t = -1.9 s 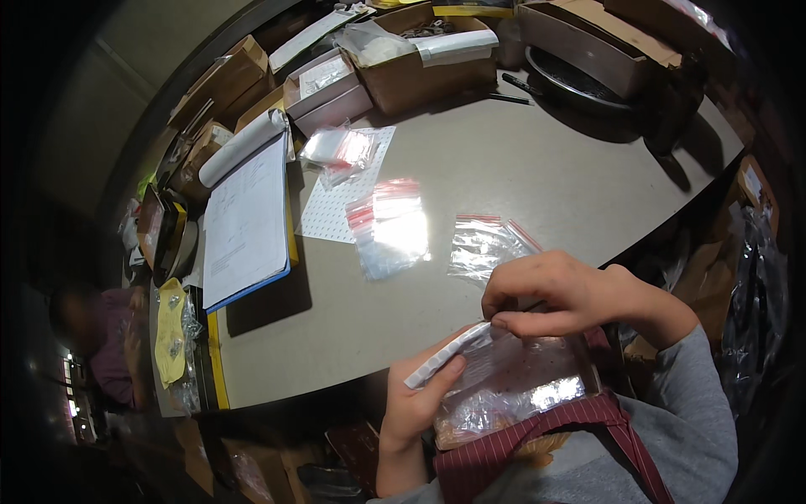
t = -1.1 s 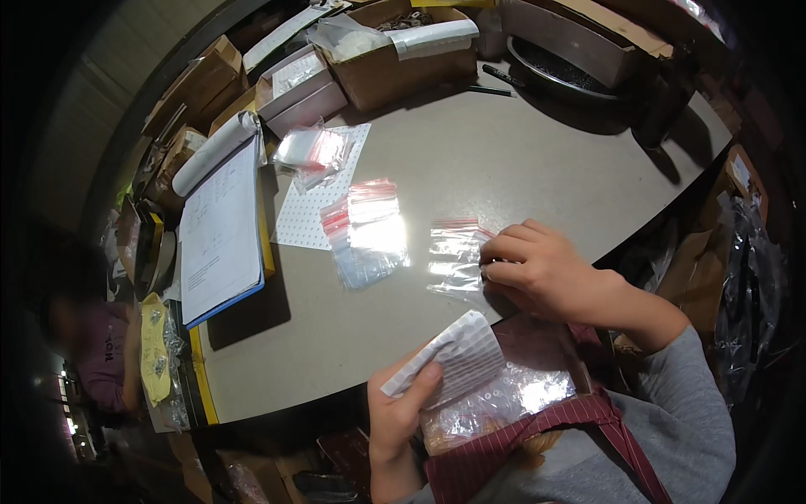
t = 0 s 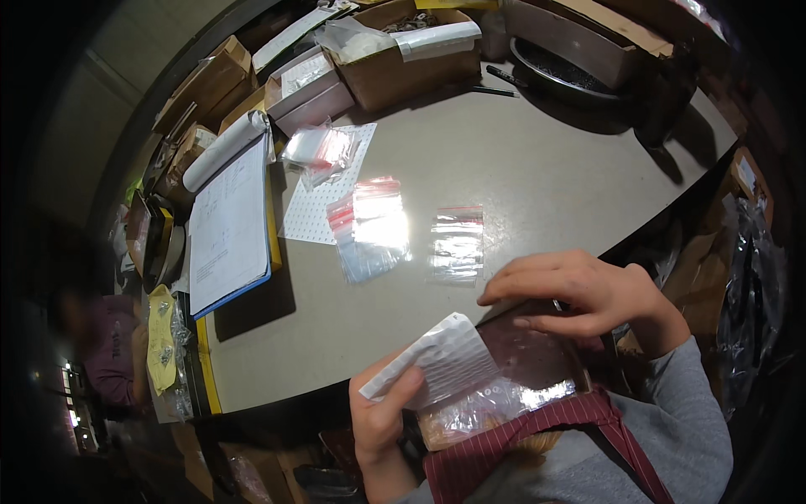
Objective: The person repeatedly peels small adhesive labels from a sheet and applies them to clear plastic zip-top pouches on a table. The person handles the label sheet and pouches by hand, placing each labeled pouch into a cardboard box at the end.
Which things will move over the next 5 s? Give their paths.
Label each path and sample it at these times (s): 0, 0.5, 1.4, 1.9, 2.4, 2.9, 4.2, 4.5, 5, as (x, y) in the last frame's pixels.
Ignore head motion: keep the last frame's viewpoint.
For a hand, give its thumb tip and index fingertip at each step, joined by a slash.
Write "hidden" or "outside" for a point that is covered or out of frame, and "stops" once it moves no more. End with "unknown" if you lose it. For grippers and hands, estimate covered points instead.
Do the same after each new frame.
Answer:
white sheet of round adhesive labels: (441, 360) (450, 361) (459, 355) (457, 349) (450, 349) (371, 392) (386, 360) (401, 318) (305, 285)
clear zip-top pouch: (457, 243) (457, 243) (457, 243) (448, 244) (457, 240) (439, 244) (429, 218) stops
left hand: (417, 375)/(419, 341) (437, 369)/(444, 338) (443, 364)/(448, 333) (438, 358)/(444, 329) (429, 360)/(430, 329) (321, 388)/(318, 357) (326, 389)/(301, 348) (321, 357)/(301, 332) (305, 359)/(274, 337)
right hand: (531, 323)/(485, 295) (498, 330)/(483, 318) (483, 309)/(480, 305) (479, 244)/(469, 234) (467, 220)/(477, 206) (480, 248)/(470, 252) (494, 362)/(475, 337) (471, 275)/(464, 272) (520, 312)/(497, 293)

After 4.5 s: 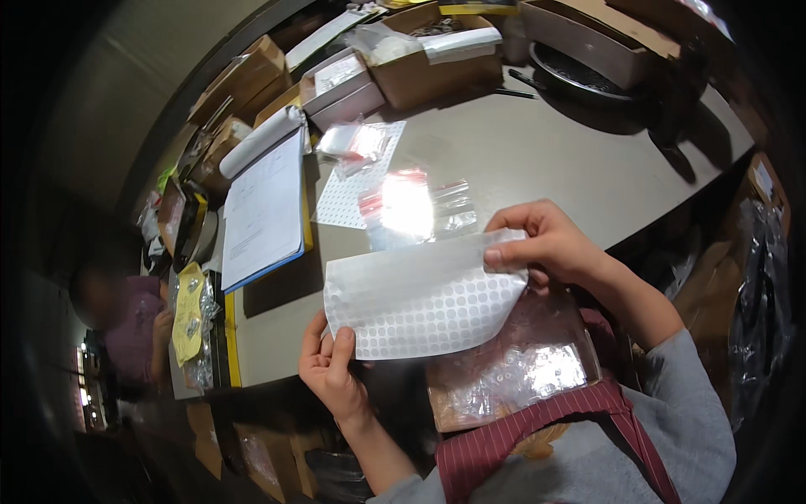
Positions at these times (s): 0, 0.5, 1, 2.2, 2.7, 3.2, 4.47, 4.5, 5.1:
white sheet of round adhesive labels: (422, 297) (334, 265) (348, 282) stops
bunch of labeled clear pouches: (514, 378) (514, 378) (497, 366) (501, 362) (513, 366) (518, 372) (516, 382) (517, 379) (509, 381)
left hand: (344, 330)/(328, 308) (328, 334)/(301, 313) (449, 397)/(464, 372) (505, 413)/(497, 412) (486, 369)/(483, 362) (482, 376)/(481, 374) (482, 386)/(482, 379) (484, 383)/(484, 375) (474, 375)/(469, 362)
right hand: (487, 257)/(482, 256) (532, 295)/(511, 276) (542, 383)/(517, 369) (539, 386)/(523, 367) (554, 396)/(527, 374) (542, 360)/(536, 349) (551, 365)/(524, 351) (560, 354)/(535, 342) (548, 369)/(511, 352)

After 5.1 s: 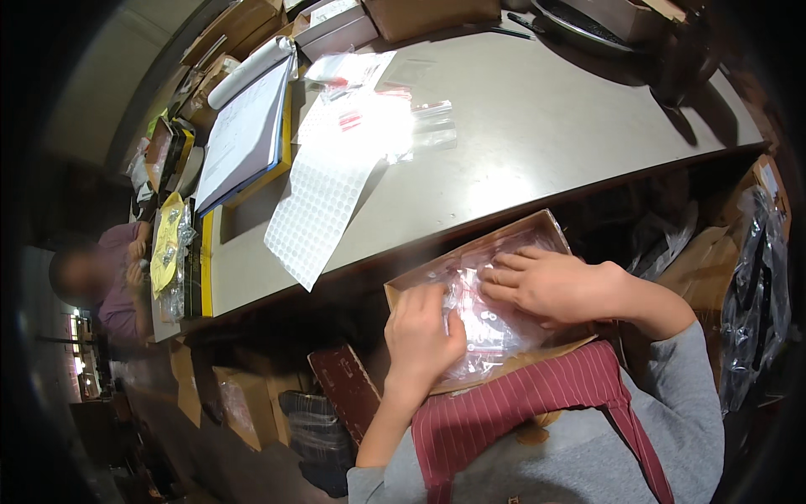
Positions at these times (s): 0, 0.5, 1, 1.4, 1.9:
shallow cardboard box: (486, 302) (486, 302) (494, 302) (507, 301) (600, 183)
bunch of labeled clear pouches: (486, 315) (484, 314) (491, 308) (505, 308) (598, 196)
left hand: (450, 309)/(445, 293) (435, 314)/(443, 301) (408, 308)/(398, 285) (434, 343)/(405, 297) (467, 293)/(393, 176)
right hand: (530, 311)/(491, 286) (532, 334)/(486, 309) (569, 261)/(567, 212) (596, 283)/(578, 242) (702, 183)/(676, 149)

